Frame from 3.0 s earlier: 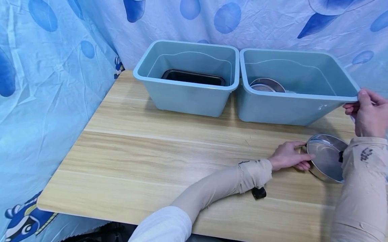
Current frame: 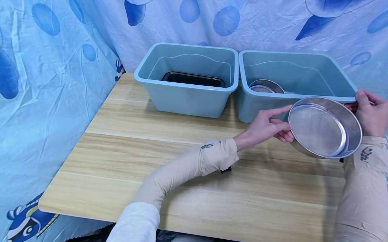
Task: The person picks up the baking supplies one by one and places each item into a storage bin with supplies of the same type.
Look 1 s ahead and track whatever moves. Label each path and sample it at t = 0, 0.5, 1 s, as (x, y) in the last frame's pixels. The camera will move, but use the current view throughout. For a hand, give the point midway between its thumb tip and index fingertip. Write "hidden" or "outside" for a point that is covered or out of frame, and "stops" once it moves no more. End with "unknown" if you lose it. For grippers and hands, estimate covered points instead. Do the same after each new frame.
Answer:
round metal flour sieve: (325, 128) (337, 111) hidden
left hand: (293, 116) (301, 99) unknown

